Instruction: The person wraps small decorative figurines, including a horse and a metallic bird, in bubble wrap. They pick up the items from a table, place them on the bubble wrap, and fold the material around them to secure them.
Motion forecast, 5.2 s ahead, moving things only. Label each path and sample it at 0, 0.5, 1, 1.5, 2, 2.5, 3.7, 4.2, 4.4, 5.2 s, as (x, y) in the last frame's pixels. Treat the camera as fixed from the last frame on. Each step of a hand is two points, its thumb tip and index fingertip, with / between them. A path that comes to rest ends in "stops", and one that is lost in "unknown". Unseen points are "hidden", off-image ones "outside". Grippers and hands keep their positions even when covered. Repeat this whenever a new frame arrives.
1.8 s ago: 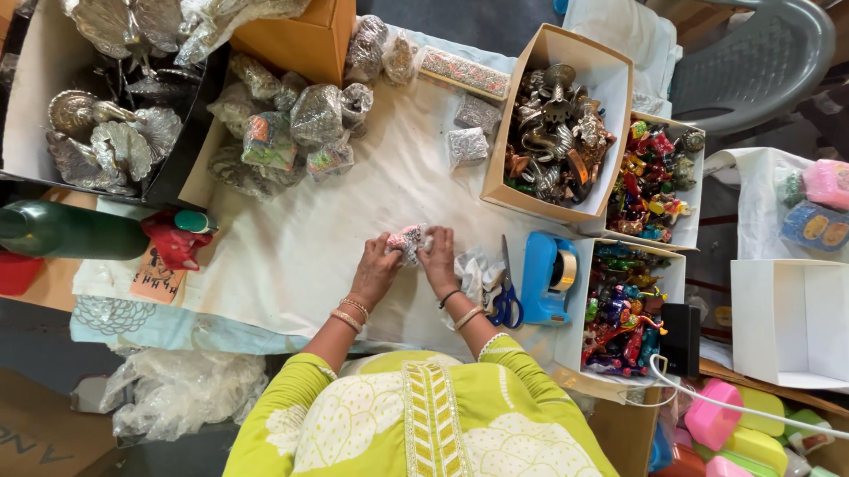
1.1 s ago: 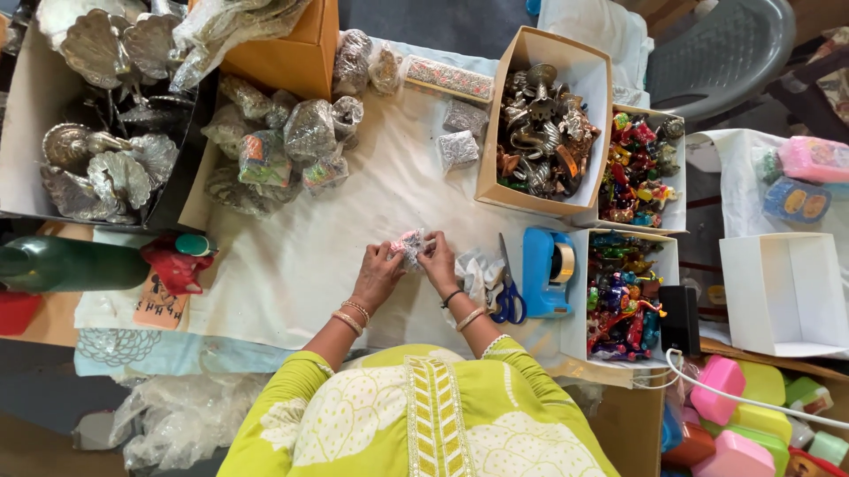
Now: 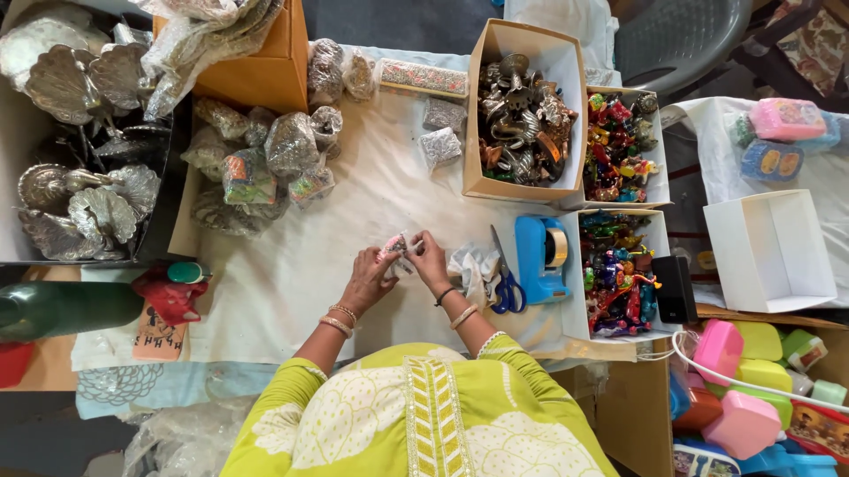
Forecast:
left hand: (395, 281)/(400, 252) (391, 280)/(397, 254) (391, 279)/(400, 254) (391, 278)/(396, 252) (394, 280)/(403, 253) (391, 283)/(406, 261) (406, 275)/(404, 244) (384, 281)/(366, 261) (380, 281)/(369, 268) (387, 287)/(390, 279)
right hand: (407, 251)/(415, 242) (405, 252)/(405, 248) (402, 251)/(410, 245) (403, 257)/(406, 245) (404, 259)/(403, 250) (414, 240)/(410, 245) (412, 257)/(406, 243) (406, 264)/(398, 253) stops

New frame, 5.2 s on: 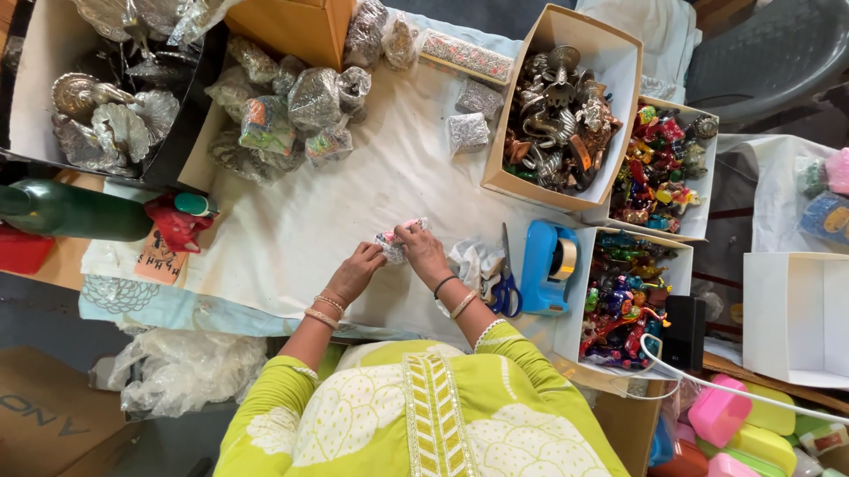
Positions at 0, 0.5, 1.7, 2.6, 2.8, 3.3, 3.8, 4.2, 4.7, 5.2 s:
left hand: (379, 265)/(383, 258) (379, 262)/(387, 258) (393, 251)/(397, 241) (395, 249)/(404, 233) (396, 252)/(407, 232) (396, 253)/(414, 232) (374, 252)/(377, 236) (385, 263)/(381, 248) (385, 253)/(383, 240) (381, 248)/(377, 234)
right hand: (405, 247)/(399, 235) (405, 246)/(399, 235) (403, 248)/(409, 234) (412, 257)/(417, 238) (413, 257)/(414, 235) (414, 256)/(419, 235) (419, 260)/(413, 241) (411, 257)/(399, 244) (401, 262)/(400, 244) (396, 262)/(398, 245)

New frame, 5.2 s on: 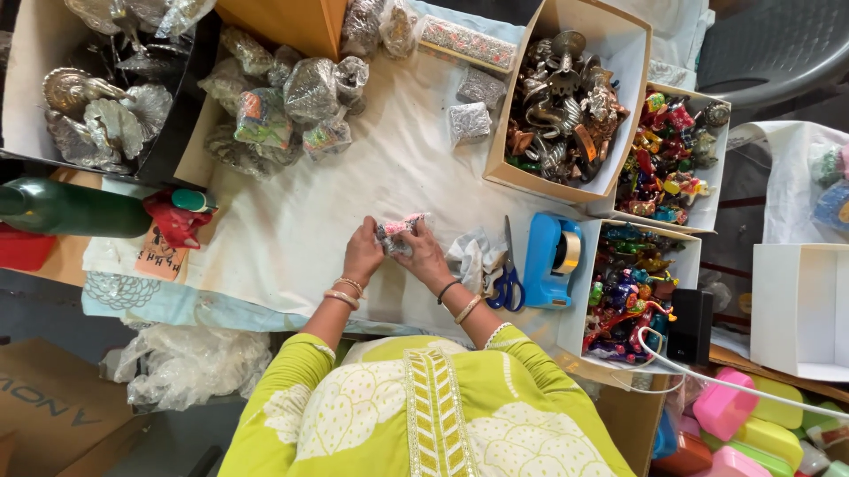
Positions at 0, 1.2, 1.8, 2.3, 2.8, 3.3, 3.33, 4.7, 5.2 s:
right hand: (394, 256)/(396, 238) (394, 255)/(399, 239) (395, 257)/(397, 239) (417, 245)/(426, 231) (417, 246)/(415, 230) (416, 245)/(428, 227) (416, 245)/(428, 228) (415, 244)/(421, 228) (415, 244)/(417, 233)

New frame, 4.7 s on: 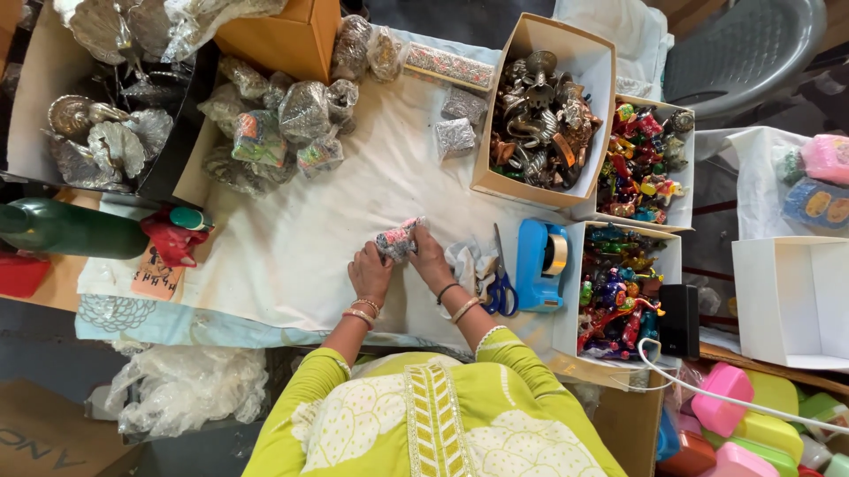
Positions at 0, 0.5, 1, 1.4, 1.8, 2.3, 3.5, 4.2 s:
small pink patterned figurine in bubble wrap: (399, 240) (399, 241) (398, 242) (398, 242) (395, 239) (381, 231) (285, 173) (286, 172)
left hand: (389, 256)/(376, 250) (384, 254)/(374, 251) (382, 255)/(377, 252) (383, 253)/(373, 253) (395, 251)/(372, 243) (380, 245)/(375, 237) (292, 191)/(268, 182) (288, 204)/(264, 200)
right hand: (409, 252)/(414, 237) (410, 253)/(411, 242) (408, 252)/(416, 238) (409, 254)/(416, 240) (404, 253)/(411, 238) (432, 234)/(441, 228) stops

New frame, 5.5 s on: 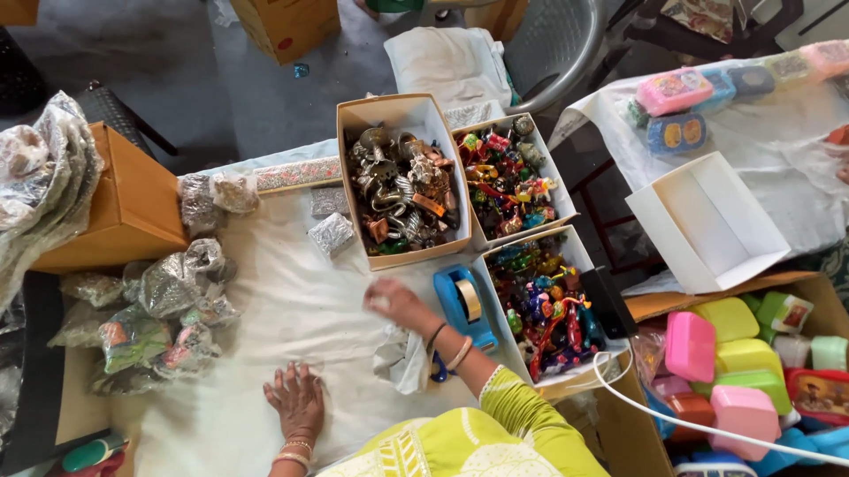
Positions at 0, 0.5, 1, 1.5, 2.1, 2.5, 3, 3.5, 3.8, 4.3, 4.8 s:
metallic bird figurine: (378, 148) (378, 148) (378, 148) (378, 148) (378, 148) (378, 148) (377, 140) (368, 130) (359, 199) (340, 311) (324, 316)
left hand: (317, 380)/(304, 362) (320, 381)/(307, 362) (321, 382)/(308, 363) (320, 382)/(306, 363) (320, 381)/(306, 361) (320, 379)/(306, 360) (319, 380)/(306, 360) (317, 380)/(304, 361) (314, 378)/(302, 360) (318, 376)/(304, 359) (325, 443)/(308, 418)
right hand: (366, 308)/(369, 301) (431, 218)/(432, 201) (411, 183)/(418, 170) (425, 119)/(417, 111) (405, 136)/(399, 126) (391, 140)/(393, 137) (389, 139)/(391, 134) (392, 126)/(398, 124) (387, 195)/(390, 201) (361, 303)/(363, 307) (383, 328)/(377, 317)

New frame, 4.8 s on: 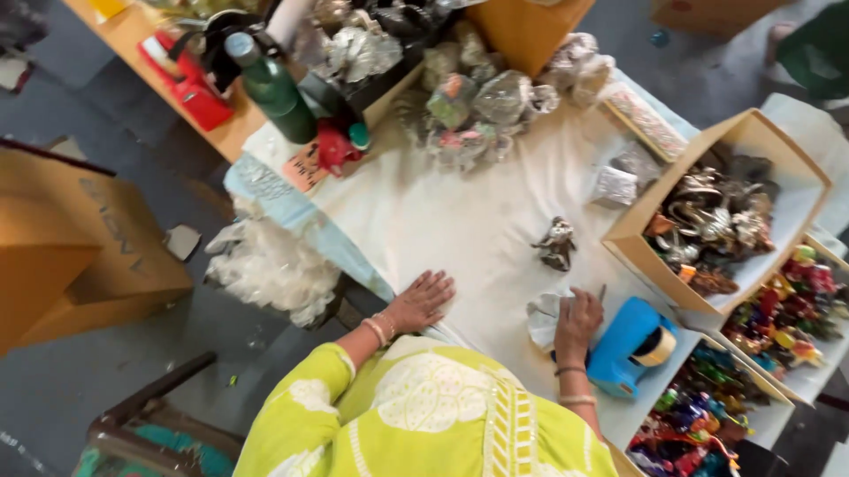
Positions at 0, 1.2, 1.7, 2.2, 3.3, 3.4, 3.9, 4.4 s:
translucent bubble wrap piece: hidden (303, 269) (299, 263) (481, 275) (529, 303) (530, 300) (537, 296) (538, 272)
left hand: (442, 313)/(453, 287) (296, 255)/(296, 252) (271, 258)/(271, 248) (461, 268)/(468, 260) (517, 283)/(511, 283) (517, 273)/(509, 275) (511, 256)/(509, 259) (505, 258)/(515, 257)
right hand: (561, 301)/(568, 290) (542, 320)/(560, 302) (544, 309)/(558, 298) (484, 289)/(488, 266) (560, 303)/(565, 302) (568, 302)/(572, 304) (587, 308)/(589, 307) (587, 322)/(562, 286)

